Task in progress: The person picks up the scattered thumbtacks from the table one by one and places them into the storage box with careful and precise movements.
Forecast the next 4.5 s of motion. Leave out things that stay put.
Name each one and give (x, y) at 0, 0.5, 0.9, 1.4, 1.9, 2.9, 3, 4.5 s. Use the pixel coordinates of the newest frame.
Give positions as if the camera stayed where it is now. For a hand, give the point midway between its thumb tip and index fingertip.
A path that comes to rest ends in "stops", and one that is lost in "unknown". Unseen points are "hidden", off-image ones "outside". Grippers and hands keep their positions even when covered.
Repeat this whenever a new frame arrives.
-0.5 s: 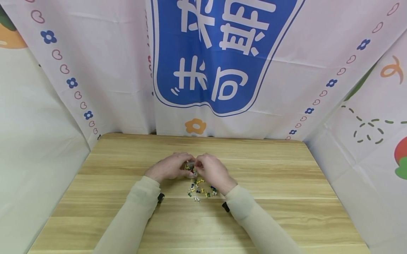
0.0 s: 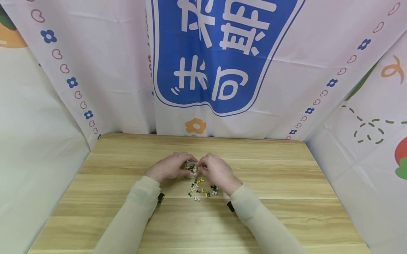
small thumbtack: hidden hidden (217, 184) (217, 184) (216, 183) (210, 174) (208, 173) hidden
right hand: (193, 169) (206, 175) (211, 181) (213, 183) (212, 182) (205, 174) (204, 173) (202, 171)

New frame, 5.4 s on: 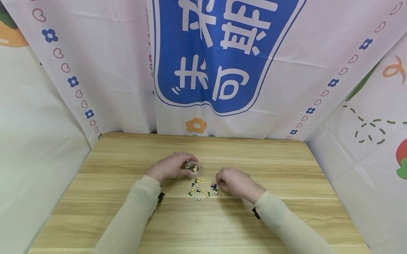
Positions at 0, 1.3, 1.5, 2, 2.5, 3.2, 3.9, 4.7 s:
small clear round storage box: (193, 168) (193, 168) (193, 168) (193, 168) (193, 168) (193, 168) (193, 169) (214, 163)
yellow thumbtack: (219, 186) (218, 184) (215, 178) (206, 171) (197, 167) hidden hidden hidden
left hand: (190, 168) (190, 168) (191, 168) (191, 167) (191, 168) (191, 166) (184, 158) (184, 160)
right hand: (215, 186) (214, 183) (210, 179) (200, 172) (193, 168) (196, 167) (187, 167) (205, 162)

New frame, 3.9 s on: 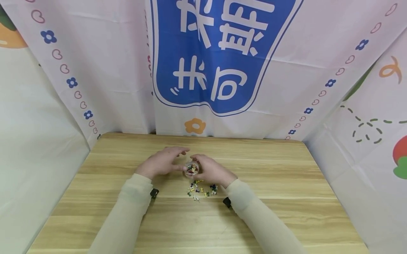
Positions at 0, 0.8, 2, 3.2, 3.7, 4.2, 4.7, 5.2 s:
small clear round storage box: (191, 169) (212, 163) (233, 168) stops
yellow thumbtack: (201, 181) (201, 181) (201, 181) (203, 181) (203, 180) (209, 176) (220, 170) hidden
left hand: (183, 159) (183, 160) (191, 173) (196, 179) (196, 180) (202, 177) (214, 171) (225, 167)
right hand: (186, 167) (204, 163) (226, 167) stops

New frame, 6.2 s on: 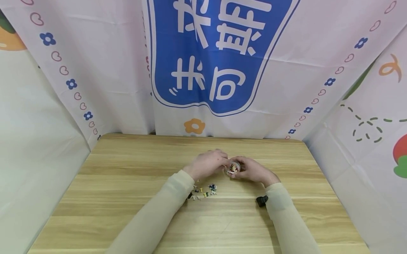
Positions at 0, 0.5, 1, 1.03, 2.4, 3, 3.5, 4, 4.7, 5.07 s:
yellow thumbtack: (198, 181) (198, 181) (198, 181) (198, 181) (206, 178) (217, 170) hidden hidden hidden hidden
left hand: (222, 169) (209, 173) (197, 179) (196, 179) (200, 180) (211, 172) (220, 168) (221, 169) (211, 172) (203, 173)

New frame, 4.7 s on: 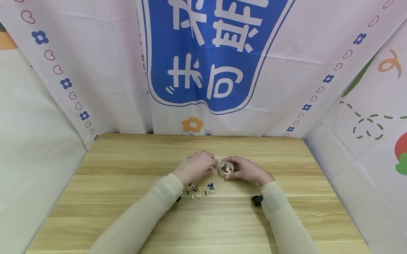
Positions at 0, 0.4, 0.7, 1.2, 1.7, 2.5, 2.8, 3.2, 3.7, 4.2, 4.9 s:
green thumbtack: (192, 181) (192, 181) (192, 181) (192, 181) (193, 181) (205, 174) (209, 173) hidden hidden hidden hidden
left hand: (209, 171) (201, 173) (190, 176) (186, 180) (186, 180) (199, 175) (205, 173) (212, 171) (218, 169) (218, 170) (210, 174)

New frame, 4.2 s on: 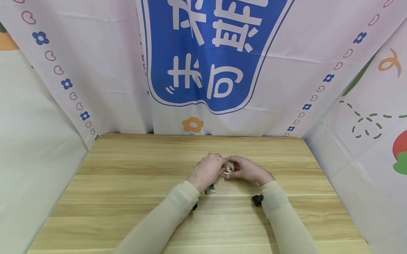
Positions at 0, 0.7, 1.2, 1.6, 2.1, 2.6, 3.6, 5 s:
yellow thumbtack: (200, 189) (200, 189) (200, 189) (200, 189) (203, 187) (206, 185) (214, 170) hidden
left hand: (218, 169) (211, 174) (198, 179) (193, 185) (195, 189) (196, 189) (208, 174) (217, 170)

